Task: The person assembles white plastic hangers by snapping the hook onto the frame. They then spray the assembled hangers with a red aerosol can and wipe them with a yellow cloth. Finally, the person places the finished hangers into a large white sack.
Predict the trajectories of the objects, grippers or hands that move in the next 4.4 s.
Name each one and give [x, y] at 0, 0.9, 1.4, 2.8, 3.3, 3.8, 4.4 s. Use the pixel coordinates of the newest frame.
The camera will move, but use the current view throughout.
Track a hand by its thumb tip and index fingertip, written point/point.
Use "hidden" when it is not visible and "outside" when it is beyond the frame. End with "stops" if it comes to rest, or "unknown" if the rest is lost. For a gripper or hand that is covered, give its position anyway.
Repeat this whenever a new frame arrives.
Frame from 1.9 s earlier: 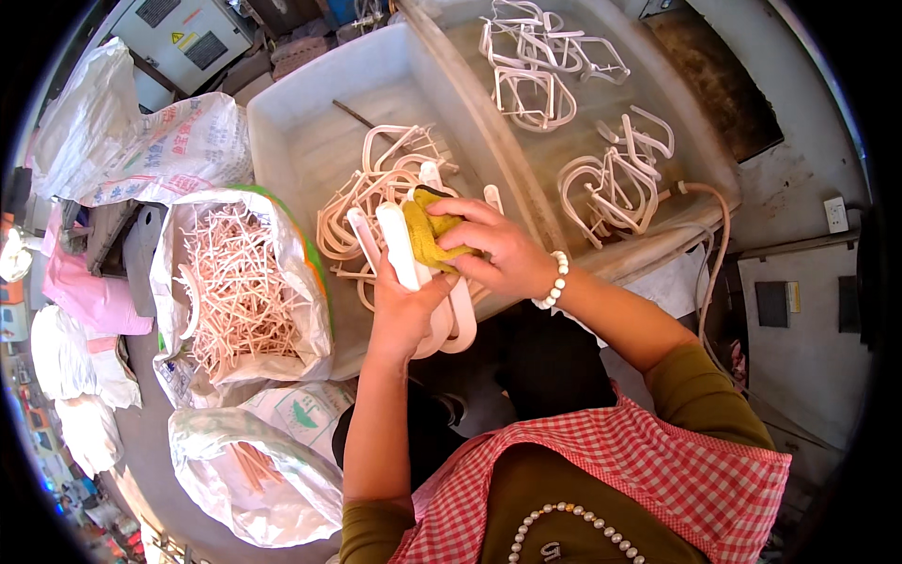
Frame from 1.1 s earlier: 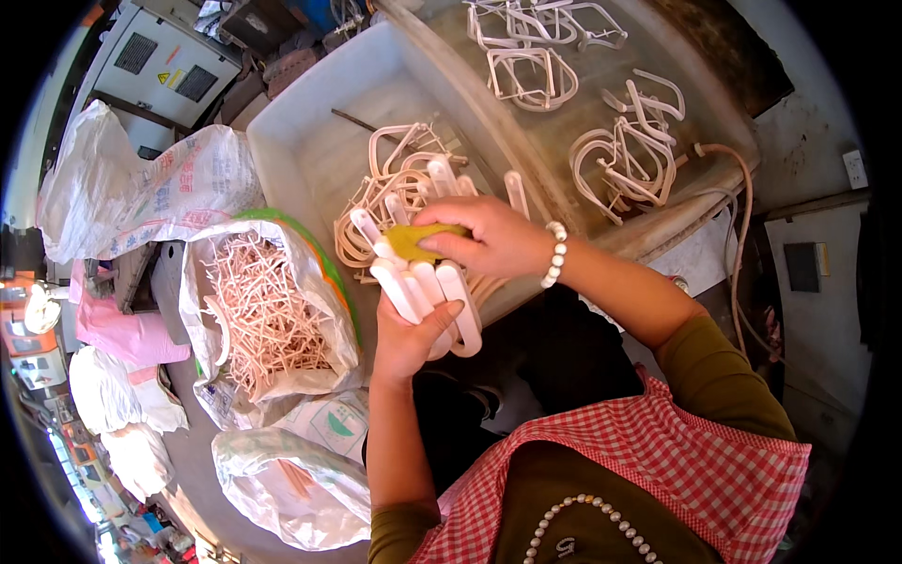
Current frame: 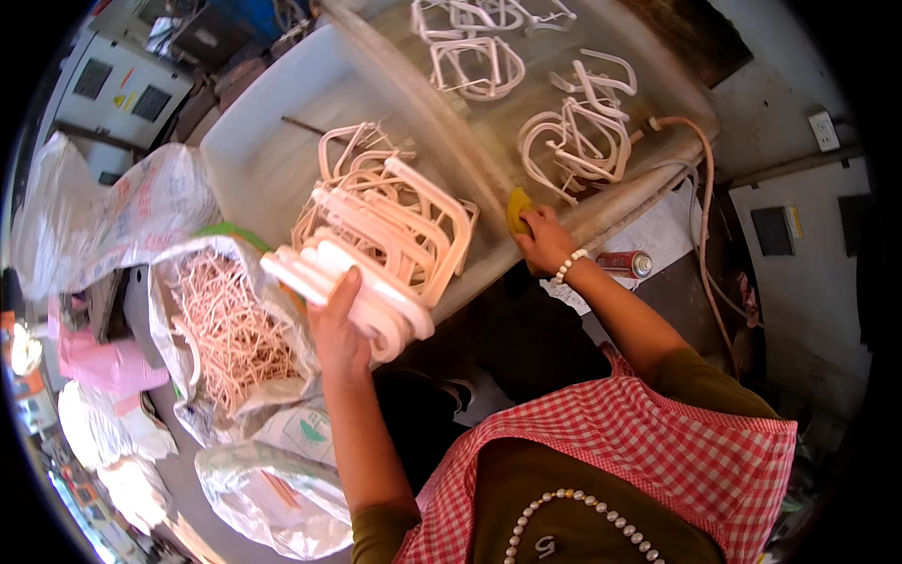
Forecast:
yellow cloth: [520, 211] [497, 268] stops
bundle of white plastic hangers: [374, 265] [323, 319] [304, 337] [293, 457] [269, 537] [269, 560] [313, 454]
large white woven sack: [278, 489] [278, 489] [278, 489] [278, 489] [278, 489] [282, 477] [298, 493]
left hand: [356, 274]/[332, 253] [317, 294]/[310, 265] [226, 332]/[238, 309] [250, 510]/[235, 427] outside/[214, 535] [254, 533]/[229, 526] [342, 400]/[329, 381]
right hand: [519, 235]/[523, 217] [365, 305]/[350, 278] [411, 274]/[399, 236] [334, 376]/[299, 351] [257, 448]/[214, 476] [286, 447]/[269, 415] [285, 441]/[275, 423]

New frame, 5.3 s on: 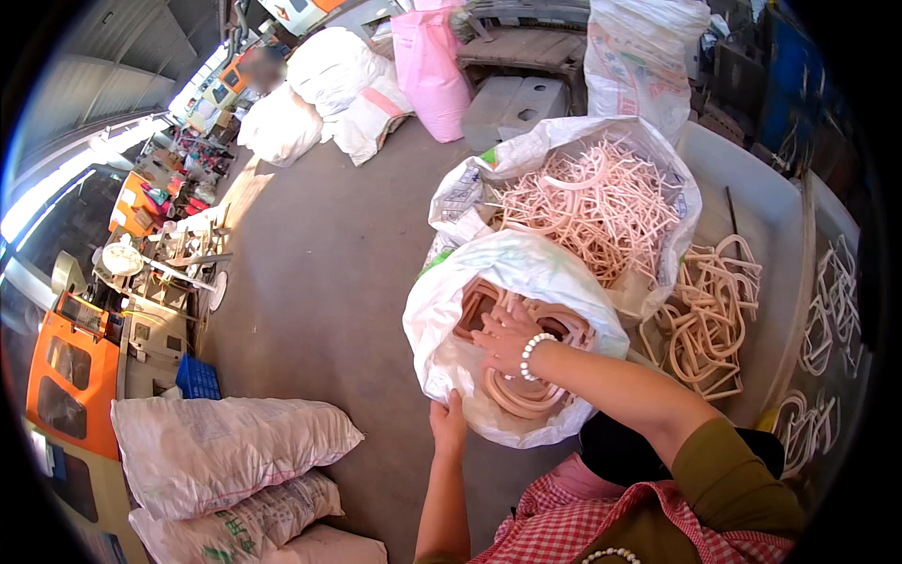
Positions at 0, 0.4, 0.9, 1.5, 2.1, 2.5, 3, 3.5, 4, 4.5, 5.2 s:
bundle of white plastic hangers: [524, 360] [514, 341] [558, 332] stops
large white woven sack: [510, 338] [498, 326] [518, 328] [523, 320] stops
bundle of white plastic hangers: hidden hidden hidden hidden [761, 287] [751, 301] [758, 300] [749, 302] [761, 311] [744, 324] [744, 306]
left hand: [456, 391]/[453, 387] [403, 334]/[402, 332] [391, 325]/[390, 325] [725, 383]/[737, 342] [722, 319]/[716, 313] [715, 267]/[724, 278] [752, 308]/[753, 299] [743, 298]/[744, 291] [761, 324]/[761, 312] [762, 301]/[765, 297] [746, 318]/[743, 315]
right hand: [486, 365]/[477, 331] [506, 362]/[506, 322] [598, 413]/[609, 404] [702, 360]/[704, 348] [748, 312]/[747, 301] [742, 336]/[739, 317] [795, 292]/[779, 284] [793, 334]/[771, 313] [754, 344]/[743, 334] [757, 341]/[767, 309] [783, 322]/[782, 315]

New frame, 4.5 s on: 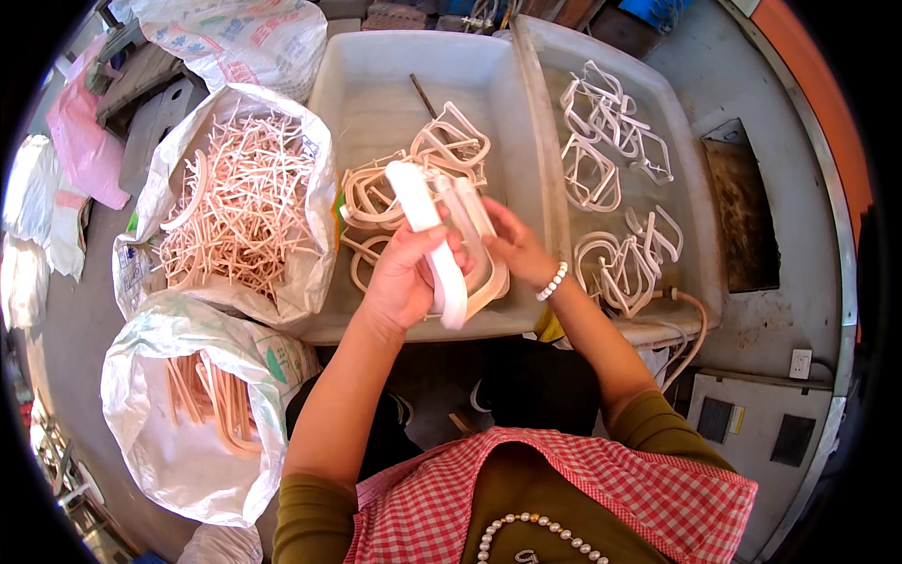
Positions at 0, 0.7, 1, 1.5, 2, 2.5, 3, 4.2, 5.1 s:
bundle of white plastic hangers: [445, 247] [398, 261] [382, 249] [409, 250] [391, 269] [385, 256] [403, 264] [346, 237] [408, 237]
white U-shaped plastic hanger: hidden hidden hidden hidden hidden hidden [429, 279] [429, 279] [468, 208]
thin white plastic sprue: hidden [455, 175] [341, 190] [369, 189] [408, 189] hidden hidden hidden hidden
left hand: [438, 228]/[447, 213] [404, 283]/[407, 270] [417, 245]/[411, 238] [445, 244]/[436, 217] [457, 251]/[444, 235] [417, 237]/[410, 229] [436, 261]/[433, 248] [362, 226]/[354, 220] [432, 245]/[424, 226]
right hand: [488, 241]/[485, 197] [514, 206]/[510, 196] [561, 149]/[571, 143] [445, 182]/[413, 203] [405, 205]/[384, 189] [376, 133]/[379, 125] [430, 210]/[419, 212] [467, 286]/[461, 274] [439, 272]/[443, 265]

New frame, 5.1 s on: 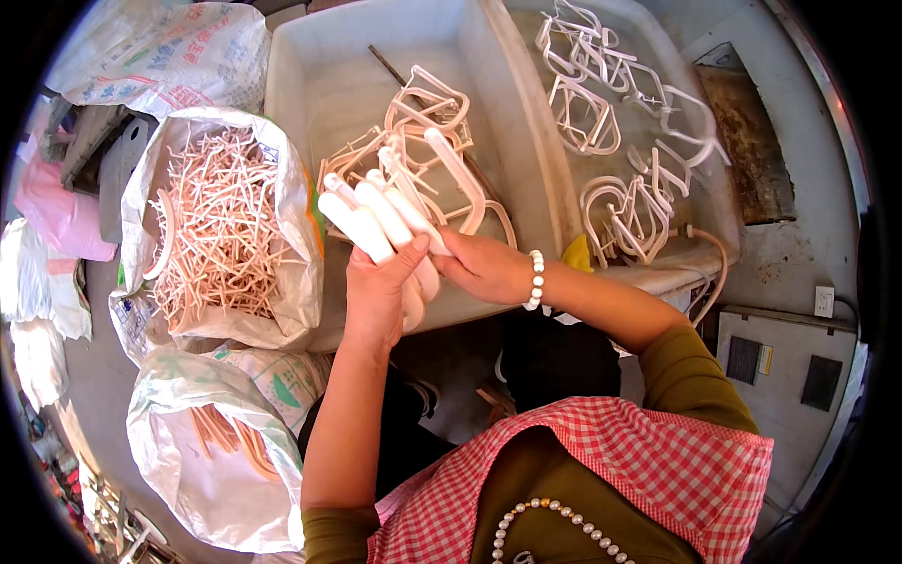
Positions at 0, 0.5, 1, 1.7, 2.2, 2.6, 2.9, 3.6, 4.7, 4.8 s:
yellow cloth: [576, 255] [576, 255] [576, 255] [576, 255] [576, 255] [576, 255] [576, 255] [497, 233] [512, 205] [592, 237]
bundle of white plastic hangers: [392, 230] [414, 262] [414, 266] [391, 244] [416, 258] [409, 303] [404, 254] [449, 260] [418, 256] [387, 258]
white U-shaped plastic hanger: [454, 183] [499, 260] [481, 271] hidden hidden hidden hidden hidden hidden hidden
white U-shaped plastic hanger: hidden [430, 185] [532, 210] [503, 196] [447, 253] hidden hidden hidden hidden hidden
thin white plastic sprue: hidden hidden [473, 196] [438, 181] [409, 170] [296, 303] hidden hidden hidden hidden
left hand: [419, 237]/[407, 215] [392, 296]/[383, 264] [417, 301]/[400, 263] [405, 238]/[388, 216] [448, 251]/[432, 221] [377, 224]/[408, 212] [415, 232]/[413, 219] [476, 242]/[470, 222] [445, 238]/[433, 220] [404, 231]/[397, 218]
right hand: [434, 261]/[439, 251] [447, 197]/[424, 179] [519, 179]/[522, 170] [467, 173]/[461, 189] [434, 146]/[401, 179] [299, 298]/[251, 295] [265, 173]/[238, 130] [531, 249]/[535, 239] [524, 195]/[530, 187] [599, 218]/[604, 211]

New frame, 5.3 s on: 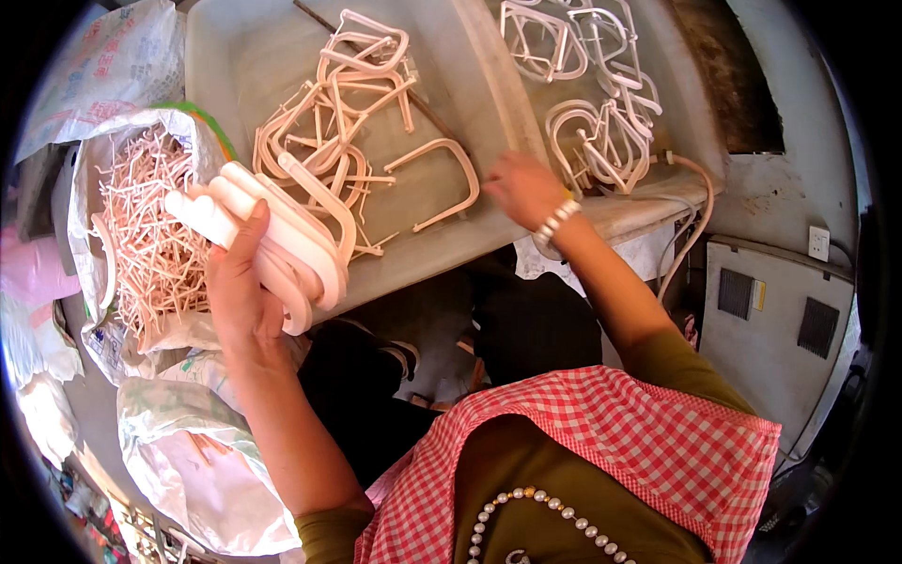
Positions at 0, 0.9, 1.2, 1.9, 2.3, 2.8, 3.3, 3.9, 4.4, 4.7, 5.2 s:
large white woven sack: [207, 458] [207, 458] [207, 458] [207, 458] [207, 458] [207, 458] [207, 458] [222, 472] [198, 503] [187, 517] [212, 424]
bundle of white plastic hangers: [275, 237] [325, 208] [325, 213] [288, 262] [302, 308] [309, 430] [233, 537] outside [194, 455] [182, 471] [192, 475]
white U-shaped plastic hanger: [444, 178] [361, 148] [373, 166] hidden hidden hidden hidden hidden hidden hidden hidden
left hand: [260, 205]/[257, 191] [338, 196]/[337, 177] [344, 194]/[340, 170] [237, 206]/[261, 198] [162, 282]/[261, 206] [224, 486]/[373, 334] outside [243, 540]/[230, 493] [227, 399]/[200, 383] [217, 408]/[193, 393] [225, 421]/[209, 406]
right hand: [494, 192]/[502, 183] [367, 196]/[355, 202] [366, 228]/[352, 209] [444, 175]/[432, 156] [444, 202]/[420, 201] [358, 262]/[313, 246] [270, 355]/[182, 345] [168, 397]/[169, 372] [166, 423]/[152, 409] [136, 427]/[117, 421] [296, 397]/[299, 376]

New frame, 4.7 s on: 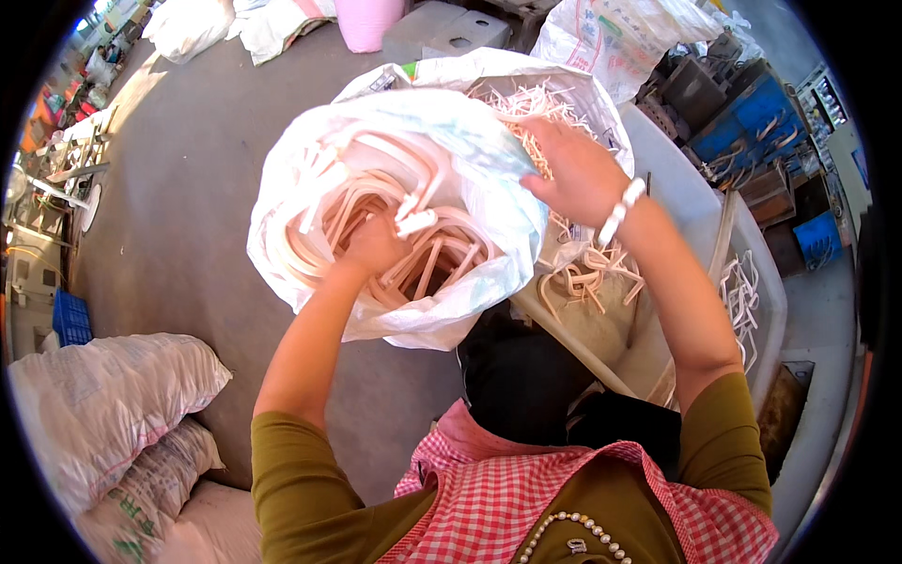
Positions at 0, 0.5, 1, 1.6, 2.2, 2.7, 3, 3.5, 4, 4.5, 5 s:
large white woven sack: [397, 220] [375, 241] [364, 266] [363, 223] [390, 226] [368, 235] [368, 235] [395, 208] [374, 223] stops
bundle of white plastic hangers: [359, 209] [345, 221] [360, 248] [374, 223] [366, 229] [374, 231] [359, 232] [368, 219] [387, 226] stops
white U-shaped plastic hanger: hidden hidden hidden hidden hidden hidden hidden hidden [602, 236] [572, 226] [612, 275]
left hand: [409, 244]/[401, 213] [390, 256]/[382, 232] [434, 274]/[427, 239] [411, 272]/[407, 261] [325, 234]/[309, 217] [215, 230]/[223, 226] [242, 204]/[228, 210] [256, 169]/[250, 171] [598, 287]/[570, 230] [601, 347]/[604, 326] [633, 273]/[617, 255]
right hand: [525, 172]/[518, 146] [458, 321]/[470, 316] [369, 217]/[376, 208] [345, 116]/[336, 110] [385, 201]/[369, 183] [315, 248]/[313, 197] [330, 238]/[315, 204] [345, 222]/[345, 197] [612, 204]/[613, 211] [548, 258]/[563, 246] [616, 326]/[611, 304]

